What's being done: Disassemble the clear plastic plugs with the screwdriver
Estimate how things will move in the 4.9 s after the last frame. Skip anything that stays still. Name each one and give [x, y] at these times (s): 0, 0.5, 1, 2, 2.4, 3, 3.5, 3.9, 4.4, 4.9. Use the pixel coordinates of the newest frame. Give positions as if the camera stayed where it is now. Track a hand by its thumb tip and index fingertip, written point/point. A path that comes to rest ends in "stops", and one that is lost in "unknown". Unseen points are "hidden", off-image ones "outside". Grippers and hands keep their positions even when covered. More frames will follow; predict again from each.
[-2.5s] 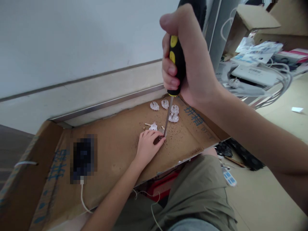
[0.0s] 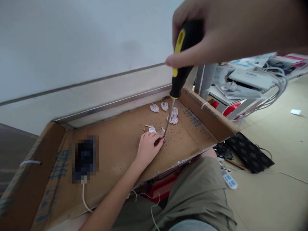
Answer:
black and yellow screwdriver: [175, 95] [183, 128] [183, 134] [183, 133] [183, 133] [183, 133] [183, 133] [183, 133] [183, 134] [184, 128]
left hand: [163, 139]/[164, 138] [86, 164]/[67, 161] [74, 168]/[63, 161] [85, 169]/[70, 159] [77, 172]/[63, 164] [72, 168]/[64, 163] [83, 162]/[72, 154] stops
right hand: [226, 57]/[224, 63] [195, 142]/[205, 137] [193, 145]/[189, 132] [193, 144]/[187, 132] [193, 144]/[187, 132] [193, 144]/[187, 132] [193, 144]/[188, 133] [193, 144]/[188, 134] [193, 144]/[188, 134] [192, 134]/[185, 127]

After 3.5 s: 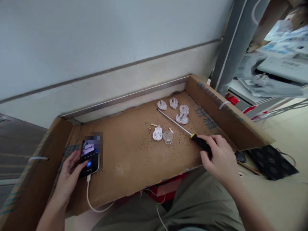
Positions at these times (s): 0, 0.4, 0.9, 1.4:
right hand: [205, 150]/[199, 137] [205, 150]/[200, 138] [205, 150]/[199, 138] [204, 138]/[196, 129]

